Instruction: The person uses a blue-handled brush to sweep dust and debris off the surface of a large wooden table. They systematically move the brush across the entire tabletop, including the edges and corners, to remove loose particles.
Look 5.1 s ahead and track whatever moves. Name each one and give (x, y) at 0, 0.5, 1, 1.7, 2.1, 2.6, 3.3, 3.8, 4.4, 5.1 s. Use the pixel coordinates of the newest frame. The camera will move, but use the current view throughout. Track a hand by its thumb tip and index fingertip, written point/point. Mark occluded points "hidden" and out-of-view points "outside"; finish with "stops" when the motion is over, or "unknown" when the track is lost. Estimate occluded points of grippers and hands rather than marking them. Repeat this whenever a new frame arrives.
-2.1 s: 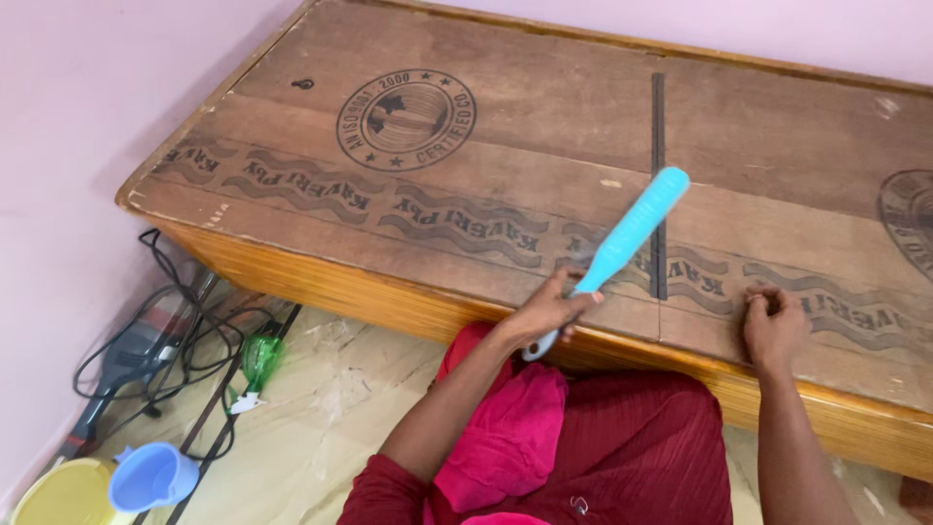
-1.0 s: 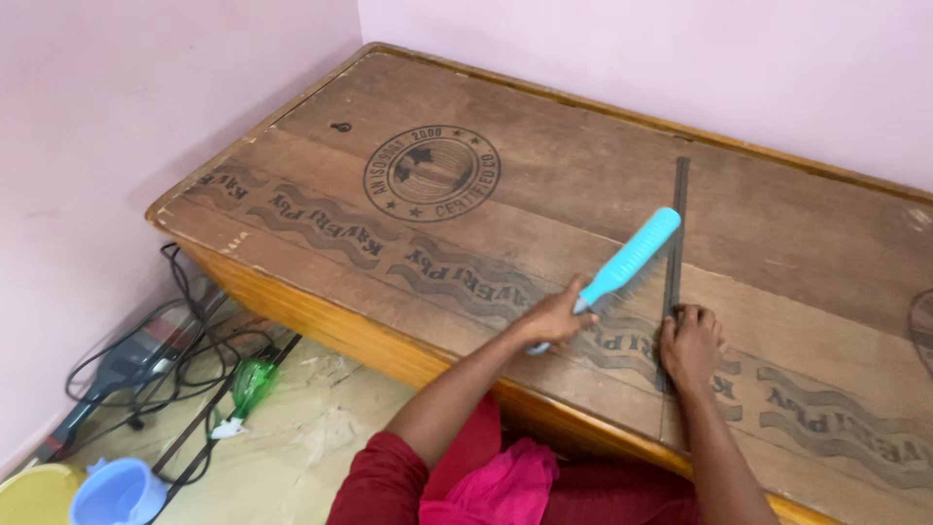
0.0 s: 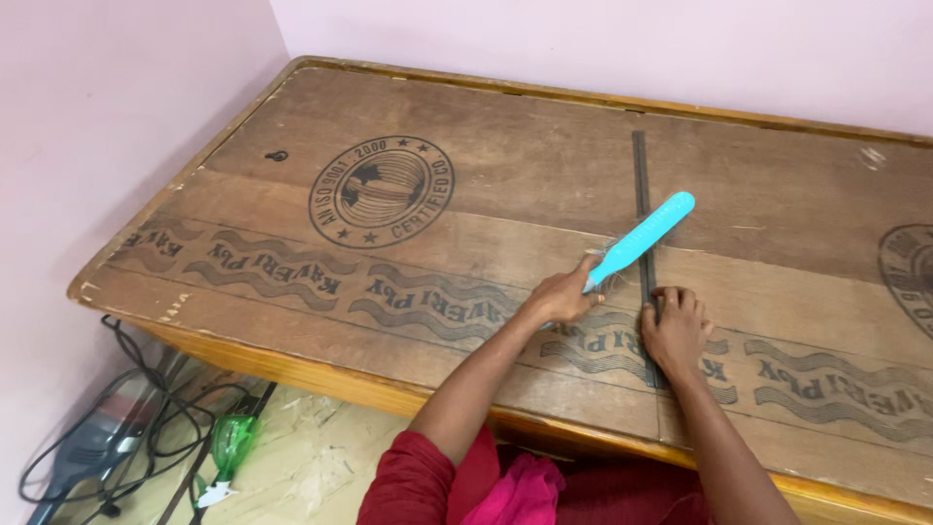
blue hand brush with grey bristles: (621, 255) (291, 195) (585, 194) (342, 255) (598, 303) (741, 361) outside (602, 386) (871, 444) (912, 381)
left hand: (593, 296)/(586, 258) (320, 230)/(291, 208) (571, 228)/(555, 200) (368, 305)/(334, 284) (590, 371)/(555, 310) (542, 339)/(519, 305) (543, 336)/(522, 304) stops
right hand: (650, 309)/(660, 292) (605, 262)/(623, 237) (588, 235)/(605, 208) (583, 282)/(601, 256) (591, 358)/(571, 348) (719, 405)/(701, 395) outside (632, 476)/(625, 443) (837, 492)/(875, 470) outside

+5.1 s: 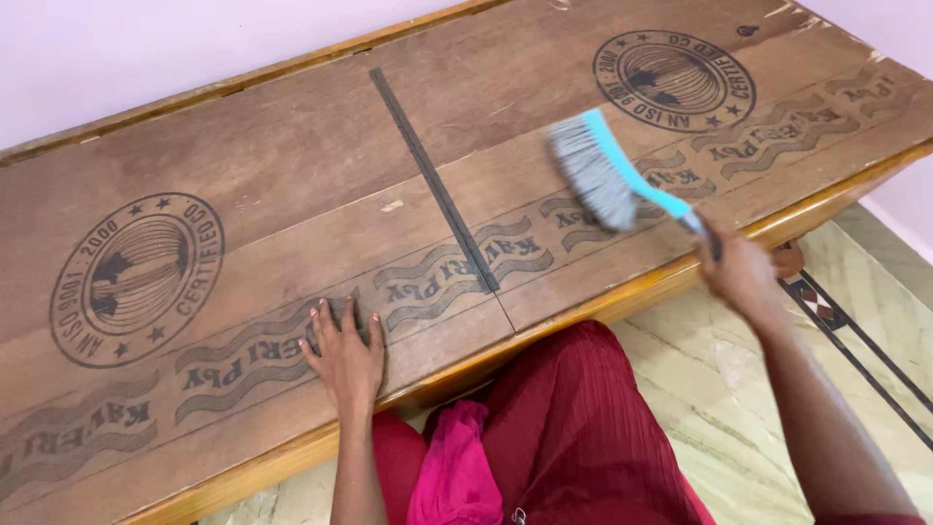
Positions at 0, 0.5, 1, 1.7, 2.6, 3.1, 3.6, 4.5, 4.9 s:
blue hand brush with grey bristles: (639, 185) (432, 209) (632, 94) (437, 86) (471, 38) (286, 120) (504, 67) (584, 176) (558, 240)
left hand: (375, 318)/(349, 300) (374, 319)/(346, 299) (347, 275)/(321, 256) (358, 201)/(329, 188) (358, 199)/(333, 185) (355, 201)/(332, 187) (357, 207)/(334, 192) (371, 256)/(352, 239) (373, 265)/(355, 246)
right hand: (695, 243)/(700, 216) (494, 246)/(485, 215) (642, 132)/(651, 121) (478, 102)/(471, 81) (473, 68)/(480, 42) (354, 120)/(331, 102) (519, 105)/(523, 85) (607, 231)/(605, 196) (625, 307)/(626, 264)

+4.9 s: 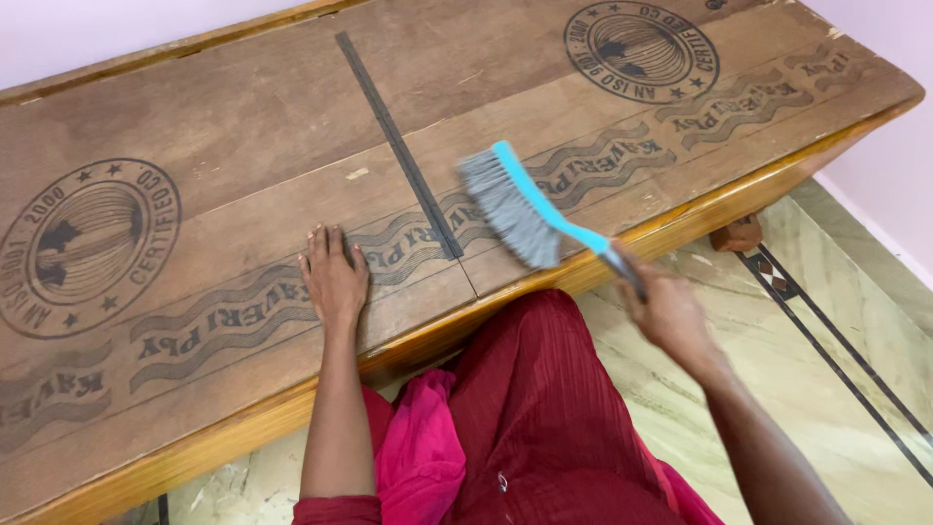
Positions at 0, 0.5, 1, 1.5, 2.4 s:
blue hand brush with grey bristles: (551, 219) (566, 205) (321, 296) (313, 334) (298, 262)
left hand: (354, 249)/(333, 230) (426, 275)/(414, 260) (406, 323)/(396, 324) (312, 418)/(303, 392) (320, 312)/(309, 306)
right hand: (622, 288)/(622, 243) (598, 289)/(608, 244) (523, 200)/(528, 180) (533, 188)/(535, 179) (533, 196)/(529, 185)

